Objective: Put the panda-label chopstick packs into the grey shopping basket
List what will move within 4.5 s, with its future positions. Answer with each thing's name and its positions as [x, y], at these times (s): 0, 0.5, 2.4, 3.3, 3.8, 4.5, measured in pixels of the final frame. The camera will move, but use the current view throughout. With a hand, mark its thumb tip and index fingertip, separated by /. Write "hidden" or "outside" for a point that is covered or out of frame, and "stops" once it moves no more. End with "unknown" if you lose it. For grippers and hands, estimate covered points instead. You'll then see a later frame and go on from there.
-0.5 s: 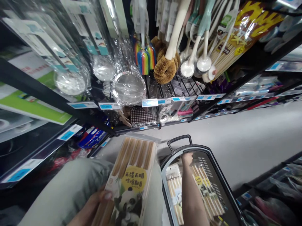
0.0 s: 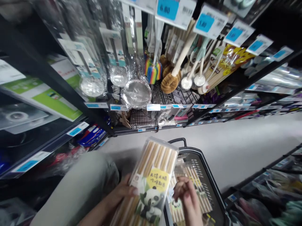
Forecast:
yellow panda-label chopstick pack: [150, 187] [150, 205] [131, 182] [132, 183] [135, 181] [139, 183]
right hand: [183, 187]/[179, 179] [164, 207]/[170, 199] [183, 165]/[183, 157] [168, 167]/[167, 164] [163, 171]/[166, 162] [171, 166]/[169, 162]

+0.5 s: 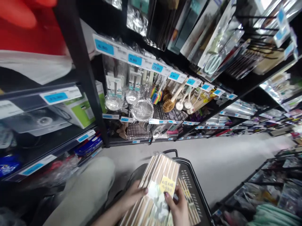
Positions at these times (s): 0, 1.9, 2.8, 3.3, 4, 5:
yellow panda-label chopstick pack: [156, 193] [140, 178] [141, 179] [142, 178] [145, 179] [143, 188]
yellow panda-label chopstick pack: [190, 201] [190, 201] [190, 201] [190, 201] [190, 201] [186, 196]
right hand: [167, 191]/[170, 190] [175, 173]/[176, 166] [162, 176]/[161, 174] [157, 181]/[159, 173] [166, 173]/[163, 171] [193, 205]/[193, 205]

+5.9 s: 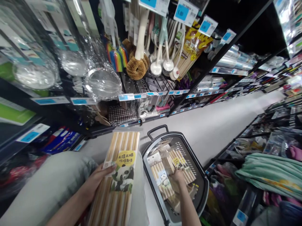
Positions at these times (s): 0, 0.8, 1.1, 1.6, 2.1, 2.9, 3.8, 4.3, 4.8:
blue panda-label chopstick pack: [161, 178] [160, 172] [160, 177] [157, 182] stops
blue panda-label chopstick pack: [169, 168] hidden hidden [161, 173] [161, 172] [162, 174] [162, 176] [162, 178] [160, 175]
right hand: [171, 175]/[175, 170] [162, 183]/[164, 176] [162, 184]/[164, 176] [160, 186]/[160, 179] [163, 177]/[167, 174] [165, 177]/[165, 177] [172, 169]/[171, 167] [167, 185]/[164, 184] [176, 170]/[181, 165]

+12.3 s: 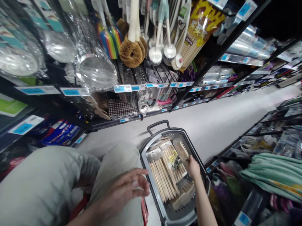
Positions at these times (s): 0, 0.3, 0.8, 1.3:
yellow panda-label chopstick pack: [183, 155] [176, 157] [175, 164] [173, 161]
left hand: [138, 180]/[147, 173] [135, 170]/[146, 165] [139, 166]/[150, 162] [139, 168]/[150, 164]
right hand: [189, 160]/[188, 159] [182, 158]/[182, 157] [179, 163]/[177, 161] [166, 174]/[169, 169]

